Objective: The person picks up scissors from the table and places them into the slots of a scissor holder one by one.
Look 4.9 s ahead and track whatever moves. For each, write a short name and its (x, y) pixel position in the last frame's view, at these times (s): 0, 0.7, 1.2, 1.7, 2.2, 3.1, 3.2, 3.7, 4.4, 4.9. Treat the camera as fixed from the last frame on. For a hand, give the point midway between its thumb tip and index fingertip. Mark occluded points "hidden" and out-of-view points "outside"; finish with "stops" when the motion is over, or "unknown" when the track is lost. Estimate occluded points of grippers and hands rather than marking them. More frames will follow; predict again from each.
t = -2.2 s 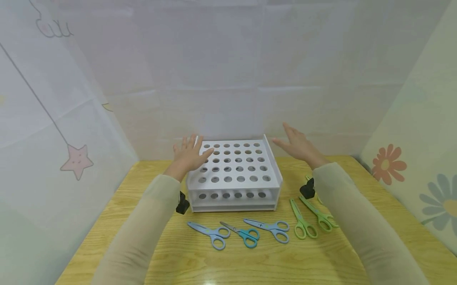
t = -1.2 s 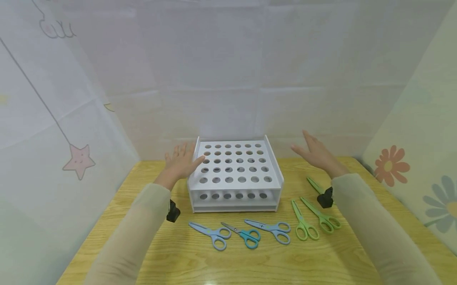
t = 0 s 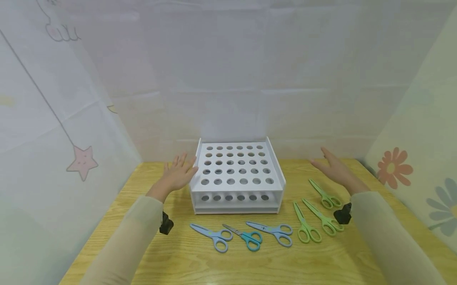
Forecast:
small light green scissors: (323, 195) (323, 195) (323, 195) (323, 195) (323, 195) (325, 195) (325, 195) (324, 197) (324, 193) (328, 186)
right hand: (323, 153) (329, 165) (332, 174) (335, 184) (336, 190) (337, 197) (336, 197) (334, 201) (333, 199) (336, 187)

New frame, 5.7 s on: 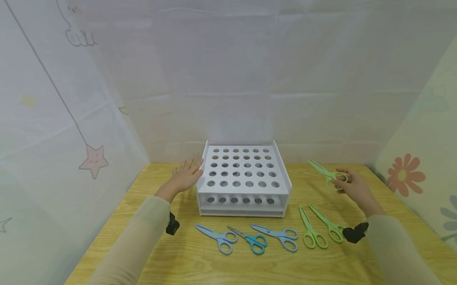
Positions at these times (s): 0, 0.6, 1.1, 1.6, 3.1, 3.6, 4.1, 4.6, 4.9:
small light green scissors: (328, 174) (324, 163) (319, 155) (315, 150) (304, 145) (300, 146) (298, 147) (297, 149) (293, 152)
right hand: (341, 174) (337, 162) (332, 154) (328, 149) (319, 142) (315, 142) (313, 142) (311, 146) (308, 147)

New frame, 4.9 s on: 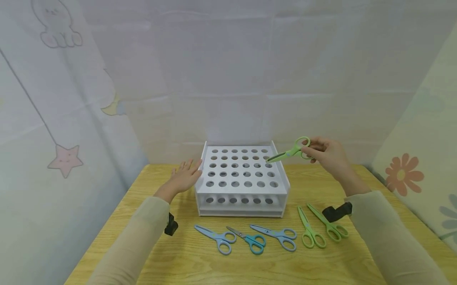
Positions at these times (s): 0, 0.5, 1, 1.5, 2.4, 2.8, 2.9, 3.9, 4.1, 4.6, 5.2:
small light green scissors: (292, 152) (290, 155) (288, 160) (286, 165) (282, 172) (281, 174) (281, 174) (276, 181) stops
right hand: (307, 147) (305, 148) (303, 150) (299, 154) (293, 161) (291, 163) (291, 163) (285, 170) (283, 170) (281, 173) (281, 174)

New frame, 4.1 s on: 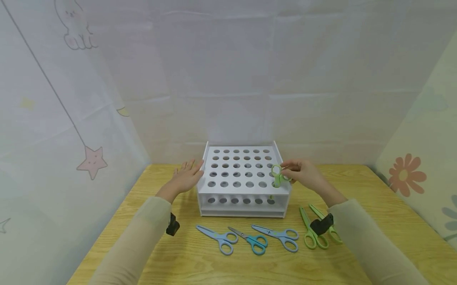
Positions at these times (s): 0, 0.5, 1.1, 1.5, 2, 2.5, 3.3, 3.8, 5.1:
right hand: (286, 171) (283, 173) (283, 174) (285, 173) (290, 171) (300, 171) (320, 180) (328, 185) (336, 211)

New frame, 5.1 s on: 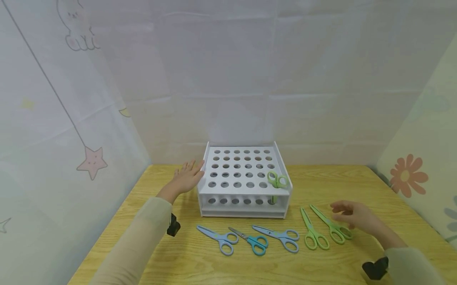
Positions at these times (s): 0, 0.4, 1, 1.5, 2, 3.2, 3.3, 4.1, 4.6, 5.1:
large light green scissors: (331, 226) (331, 226) (331, 225) (332, 226) (332, 226) (332, 216) (331, 214) (328, 198) (327, 187) (320, 179)
right hand: (338, 212) (338, 218) (337, 224) (338, 228) (338, 229) (337, 220) (336, 217) (334, 199) (332, 188) (326, 180)

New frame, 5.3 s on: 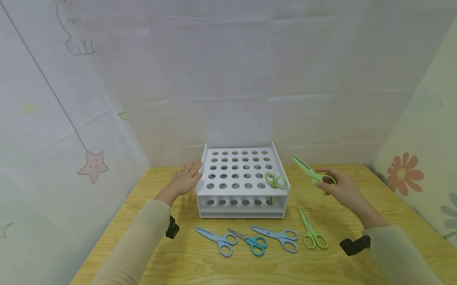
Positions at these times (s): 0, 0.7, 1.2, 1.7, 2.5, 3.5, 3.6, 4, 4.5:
large light green scissors: (315, 177) (306, 168) (303, 162) (298, 159) (290, 156) (279, 164) (278, 164) (277, 165) (273, 167)
right hand: (321, 176) (313, 167) (311, 160) (307, 156) (301, 152) (290, 155) (289, 155) (286, 156) (282, 159)

